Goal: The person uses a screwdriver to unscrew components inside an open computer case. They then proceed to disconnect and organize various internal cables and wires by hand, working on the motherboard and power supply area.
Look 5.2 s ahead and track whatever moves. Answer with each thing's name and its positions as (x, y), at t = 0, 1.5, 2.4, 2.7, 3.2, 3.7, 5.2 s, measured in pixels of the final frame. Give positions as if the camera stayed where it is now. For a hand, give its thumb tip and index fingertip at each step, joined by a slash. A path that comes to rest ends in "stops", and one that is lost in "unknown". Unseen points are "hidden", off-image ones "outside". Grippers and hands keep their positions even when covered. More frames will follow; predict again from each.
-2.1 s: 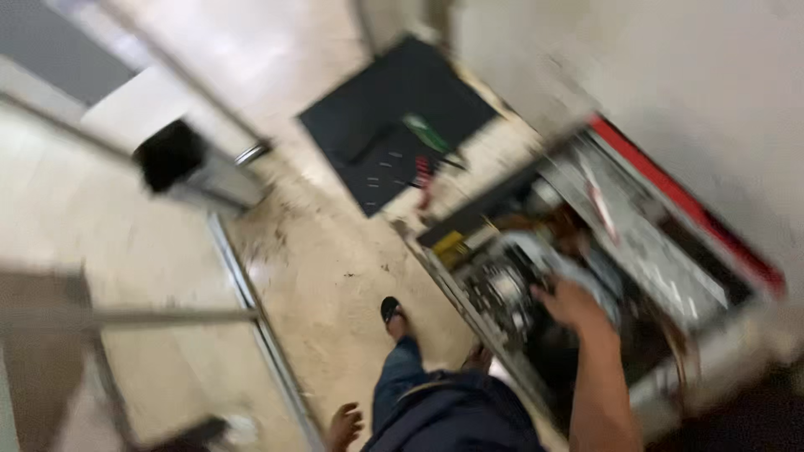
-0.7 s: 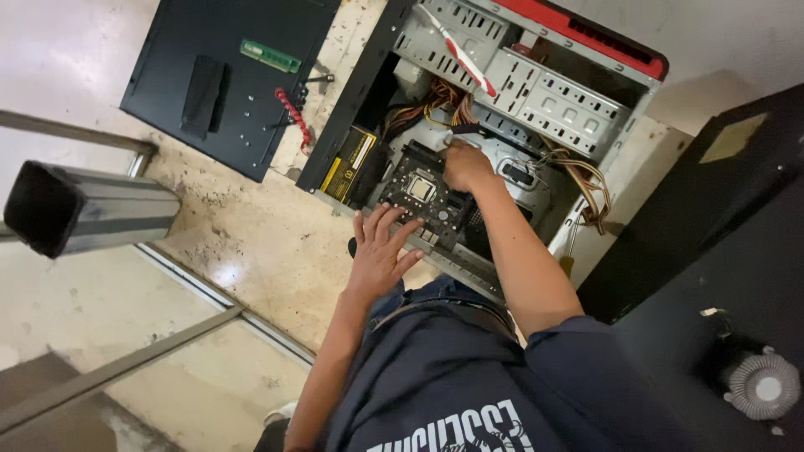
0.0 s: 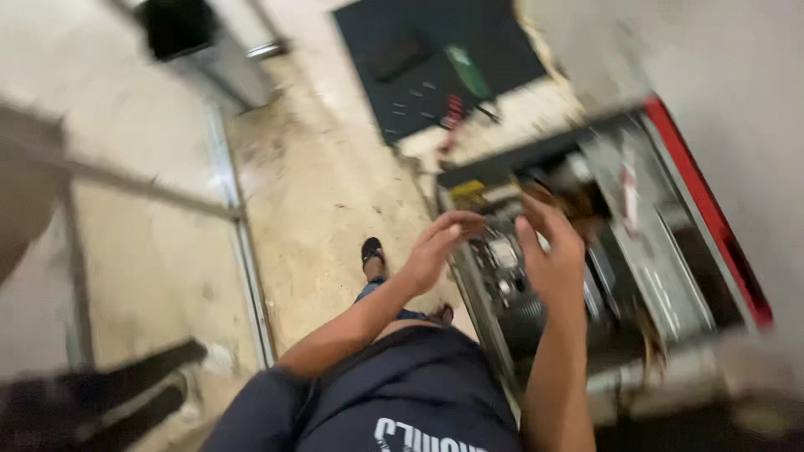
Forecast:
yellow-handled screwdriver: hidden hidden hidden hidden hidden (546, 406) (544, 333)
left hand: (459, 226)/(481, 218) (398, 139)/(398, 136) (396, 138)/(393, 138) (394, 127)/(397, 130) (481, 116)/(482, 117) (519, 201)/(519, 202) (503, 247)/(509, 244)
right hand: (522, 217)/(522, 194) (586, 265)/(612, 258) (583, 277)/(607, 286) (594, 311)/(620, 316) (591, 391)/(611, 390) (537, 409)/(562, 417) (547, 412)/(556, 396)

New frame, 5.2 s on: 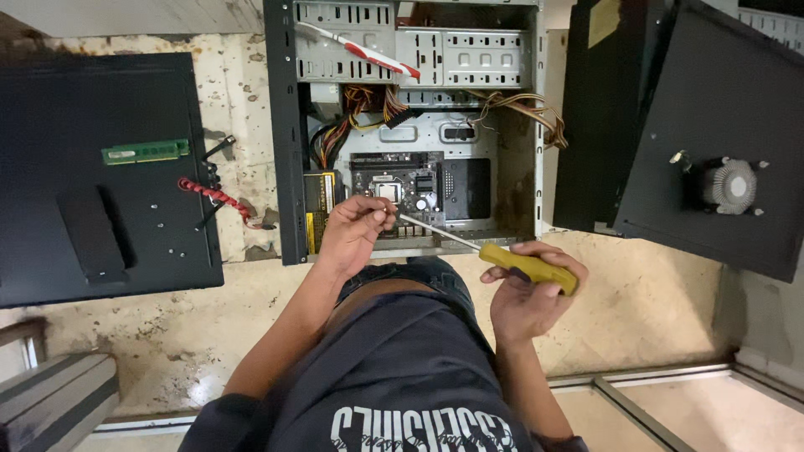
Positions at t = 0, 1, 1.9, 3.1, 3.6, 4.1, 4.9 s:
yellow-handled screwdriver: (496, 255) (492, 231) (548, 222) (481, 224) (475, 222) (470, 225) (454, 232)
small silver screw: (396, 215) (396, 211) (451, 201) hidden hidden hidden hidden
left hand: (383, 215)/(381, 206) (389, 213)/(388, 206) (398, 190)/(408, 167) (390, 179)/(389, 158) (394, 176)/(390, 158) stops
right hand: (569, 290)/(552, 261) (553, 237)/(534, 225) (615, 229)/(599, 219) (496, 224)/(509, 212) (485, 222)/(496, 210) (475, 230)/(488, 214) (465, 246)/(442, 224)

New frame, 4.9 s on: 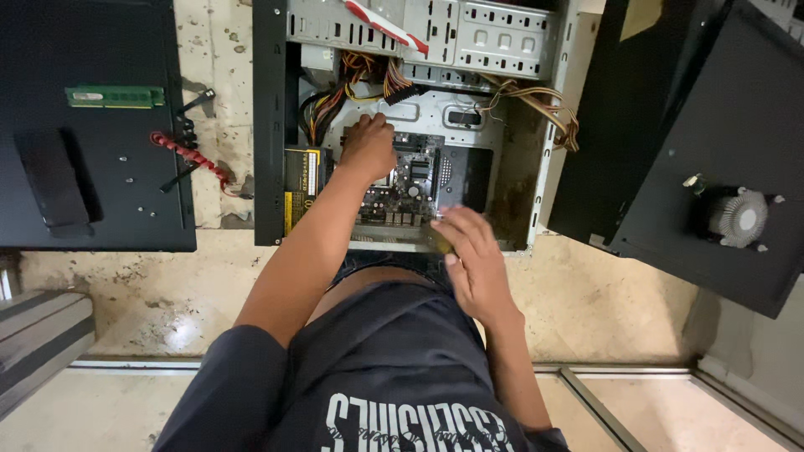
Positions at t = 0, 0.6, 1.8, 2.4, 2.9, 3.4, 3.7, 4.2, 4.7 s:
yellow-handled screwdriver: (441, 235) (436, 240) (420, 241) stops
right hand: (450, 252)/(429, 224) (435, 264)/(433, 238) (442, 268)/(421, 238) (432, 266)/(437, 243) (440, 261)/(422, 240) (427, 260)/(427, 242) (437, 257)/(425, 237) (428, 258)/(417, 242) (412, 256)/(420, 240)

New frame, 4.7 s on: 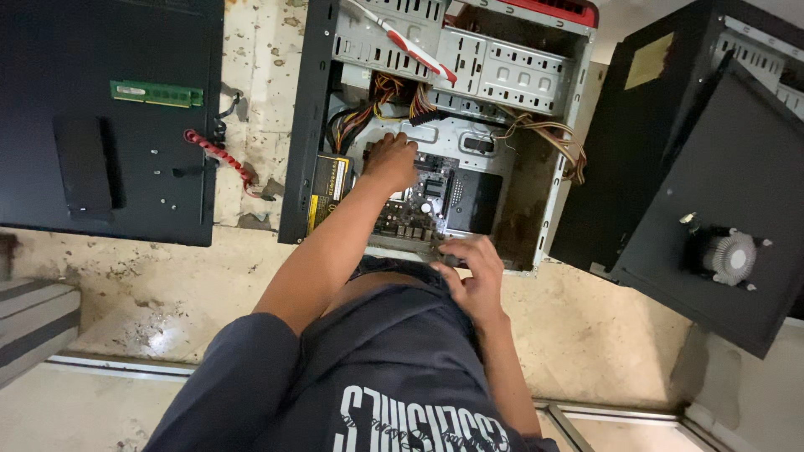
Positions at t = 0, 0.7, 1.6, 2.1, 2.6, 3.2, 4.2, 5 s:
yellow-handled screwdriver: (443, 251) (444, 253) (450, 254) (449, 251) (490, 247) (481, 234) (494, 267) (475, 252)
small silver screw: (172, 206) (172, 206) (172, 206) (172, 206) (172, 206) (168, 203) (338, 180) (364, 195)
left hand: (414, 168)/(411, 152) (411, 165)/(410, 148) (380, 136)/(393, 119) (341, 125)/(357, 118) (304, 122)/(311, 112) (159, 204)/(157, 200) (329, 189)/(334, 185) (351, 197)/(356, 191)
right hand: (430, 264)/(439, 249) (441, 266)/(451, 246) (444, 264)/(454, 248) (445, 261)/(455, 243) (505, 262)/(521, 239) (501, 242)/(517, 219) (585, 317)/(576, 291) (532, 296)/(548, 266)

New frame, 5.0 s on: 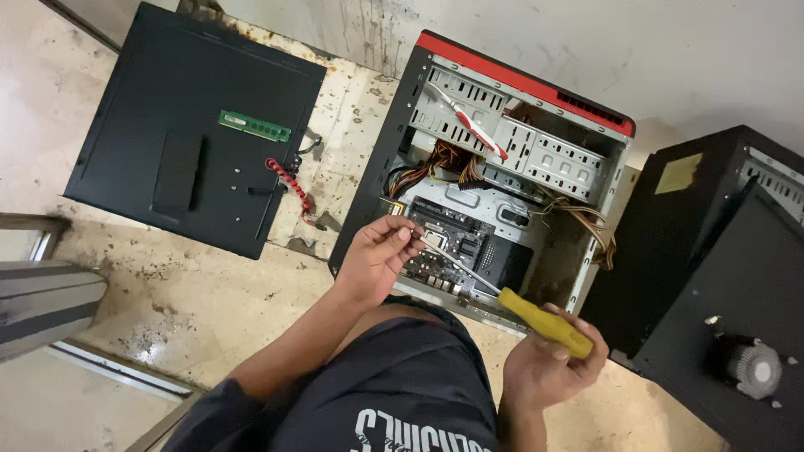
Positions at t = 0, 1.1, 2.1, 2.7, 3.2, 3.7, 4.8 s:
yellow-handled screwdriver: (513, 303) (571, 273) (508, 226) (505, 224) (507, 221) (516, 224) (467, 197)
left hand: (406, 234)/(412, 230) (464, 248)/(470, 231) (467, 250)/(467, 226) (467, 249)/(467, 222) (468, 253)/(466, 221) (462, 234)/(461, 225) (452, 248)/(454, 222)
right hand: (565, 352)/(581, 329) (632, 311)/(625, 290) (546, 237)/(559, 227) (537, 234)/(554, 222) (542, 233)/(556, 223) (551, 240)/(566, 232) (484, 201)/(499, 184)

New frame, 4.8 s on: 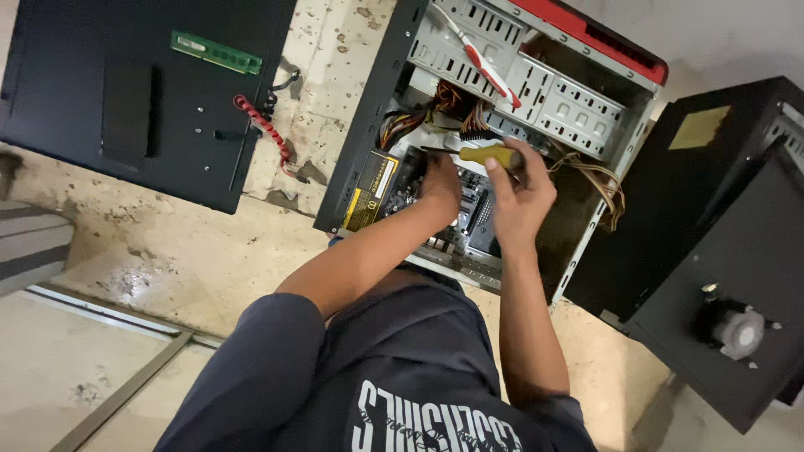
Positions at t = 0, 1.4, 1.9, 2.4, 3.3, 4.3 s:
yellow-handled screwdriver: (472, 154) (450, 143) (447, 142) (423, 132) (435, 137) (428, 141)
left hand: (446, 202)/(449, 173) (460, 192)/(452, 173) (466, 188)/(458, 165) (429, 167)/(433, 144) (408, 155)/(400, 146) (420, 151)/(415, 109)
right hand: (491, 159)/(510, 140) (463, 144)/(479, 125) (455, 145)/(472, 124) (433, 136)/(420, 107) (443, 139)/(433, 104) (434, 152)/(424, 131)

